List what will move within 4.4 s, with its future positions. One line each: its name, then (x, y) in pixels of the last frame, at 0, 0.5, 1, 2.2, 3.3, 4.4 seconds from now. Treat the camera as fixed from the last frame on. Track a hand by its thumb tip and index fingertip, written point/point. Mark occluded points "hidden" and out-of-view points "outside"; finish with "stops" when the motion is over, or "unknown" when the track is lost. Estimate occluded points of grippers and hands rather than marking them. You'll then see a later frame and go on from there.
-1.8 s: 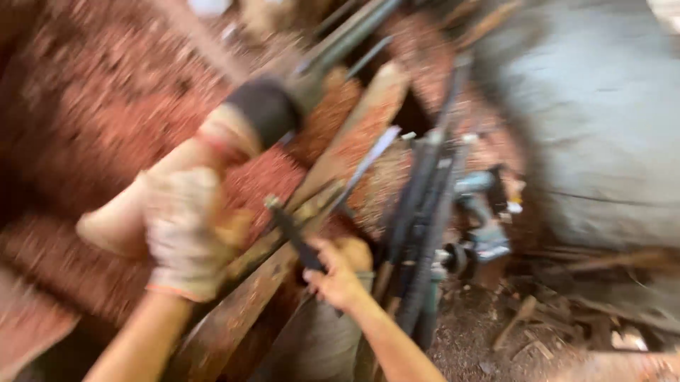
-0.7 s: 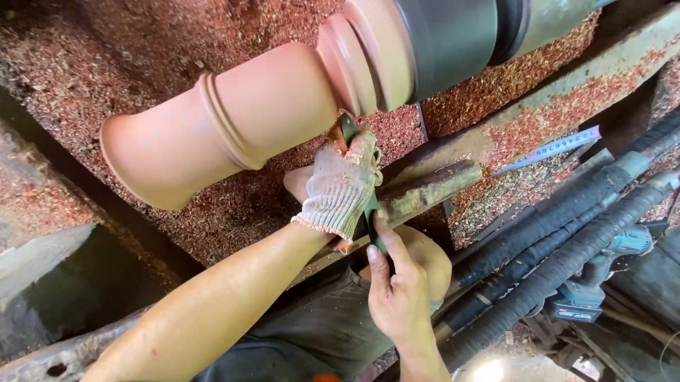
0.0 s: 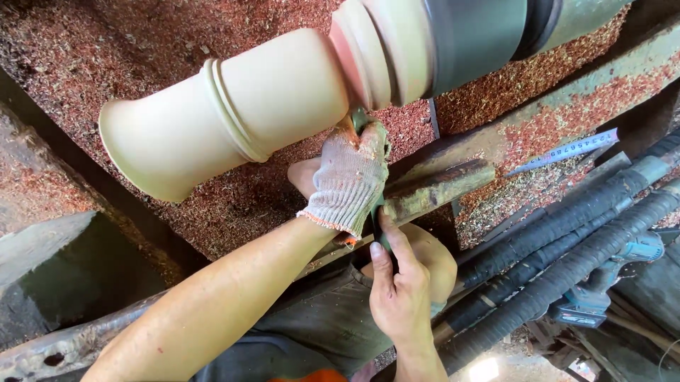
left hand: (360, 136)/(357, 141) (314, 166)/(320, 155) (343, 190)/(365, 157) (366, 127)/(364, 137) (310, 137)/(313, 141) (365, 127)/(368, 131)
right hand: (375, 244)/(385, 216) (375, 248)/(383, 218) (371, 246)/(378, 218) (360, 243)/(373, 214) stops

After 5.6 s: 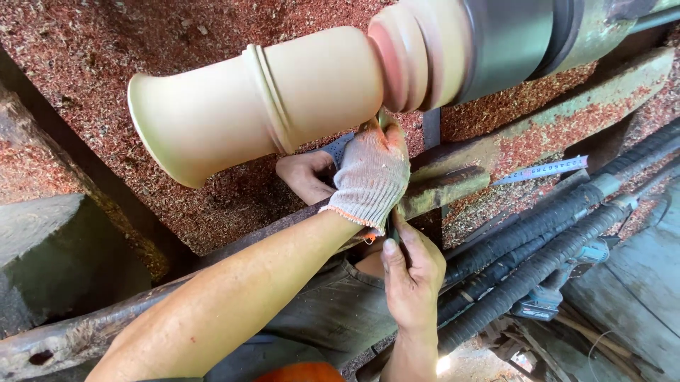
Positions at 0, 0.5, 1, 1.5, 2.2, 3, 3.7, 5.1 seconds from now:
flat dark steel scraper blade: (388, 196) (452, 295) (619, 333) (412, 192) (404, 175) (403, 174) (402, 171) (408, 175)
left hand: (394, 125)/(386, 130) (442, 202)/(422, 105) (392, 106)/outside (404, 154)/(404, 148) (375, 118)/(377, 113) (374, 119)/(385, 120) (373, 117)/(386, 118) (394, 114)/(402, 113)
right hand: (386, 236)/(397, 212) (423, 325)/(444, 278) (613, 349)/(615, 326) (415, 230)/(424, 182) (419, 213)/(427, 184) (419, 211)/(428, 184) (419, 208)/(428, 181) (418, 216)/(426, 190)

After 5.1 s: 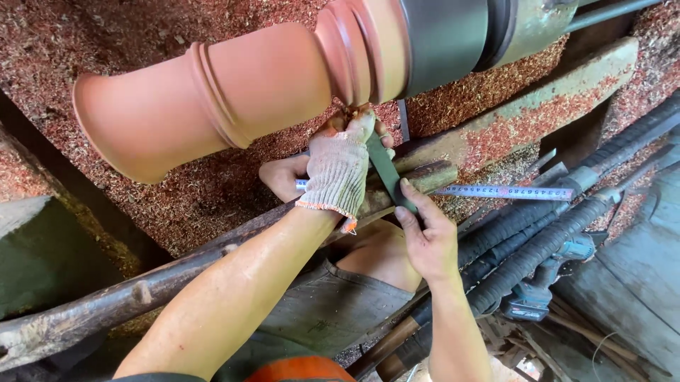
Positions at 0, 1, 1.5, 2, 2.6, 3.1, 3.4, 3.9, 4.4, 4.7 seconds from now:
flat dark steel scraper blade: (386, 172) (386, 169) (377, 178) (352, 186) (337, 201) (332, 208) (332, 209) (339, 206) (347, 198) (350, 196)
left hand: (368, 115)/(376, 114) (373, 107)/(381, 116) (372, 113)/(378, 124) (378, 120)/(383, 138) (374, 122)/(376, 129) (369, 128)/(365, 127) (368, 128)/(365, 128) (372, 124)/(372, 122) (378, 126)/(380, 124) (379, 127)/(379, 123)
right hand: (398, 211)/(404, 186) (399, 207)/(409, 181) (394, 218)/(401, 188) (380, 230)/(392, 200) (368, 237)/(381, 207) (367, 240)/(370, 207) (368, 239)/(370, 207) (366, 240)/(376, 207) (376, 239)/(390, 209) (383, 237)/(396, 208)

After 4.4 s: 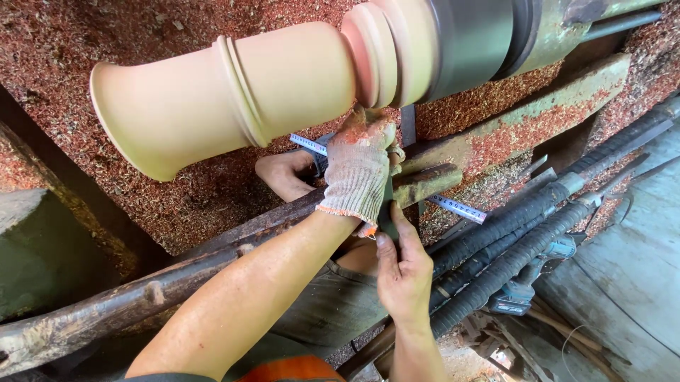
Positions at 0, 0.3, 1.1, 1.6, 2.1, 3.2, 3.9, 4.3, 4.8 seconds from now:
flat dark steel scraper blade: (386, 193) (394, 191) (456, 204) (550, 329) (551, 298) (581, 320) stops
metal ruler: (391, 177) (391, 177) (391, 177) (391, 177) (391, 177) (679, 347) (528, 151) (523, 171) (523, 171)
pointed dark steel turning blade: hidden hidden (476, 186) (476, 186) (476, 186) (476, 186) (476, 186) (526, 170) (482, 189)
left hand: (389, 123)/(389, 121) (392, 124)/(390, 120) (365, 115)/(366, 122) (435, 156)/(405, 122) (360, 145)/(330, 55) (257, 161)/(238, 47) (233, 136)/(190, 25) (246, 203)/(167, 76) (229, 292)/(196, 199)
right hand: (382, 235)/(396, 206) (388, 233)/(402, 206) (395, 233)/(405, 193) (436, 281)/(449, 257) (462, 248)/(487, 243) outside (458, 206)/(465, 195) (495, 173)/(489, 179) (493, 186)/(489, 191)

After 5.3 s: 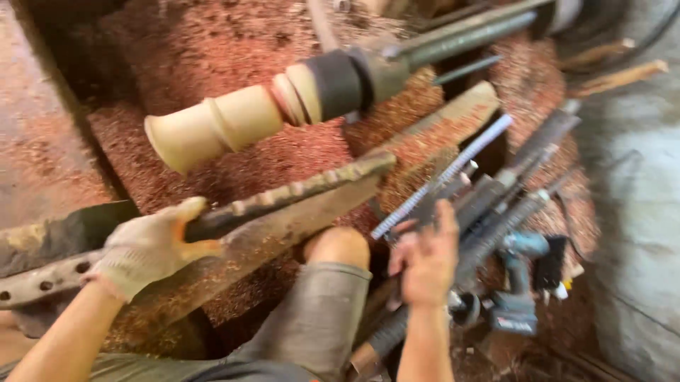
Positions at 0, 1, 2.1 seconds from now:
pointed dark steel turning blade: (423, 218) (289, 131) (291, 134)
long notched tool rest bar: (191, 231) (233, 192) (233, 192)
left hand: (220, 249)/(197, 209) (293, 143)/(295, 152) (291, 142)/(293, 150)
right hand: (428, 232)/(444, 201) (295, 216)/(302, 191) (297, 214)/(302, 190)

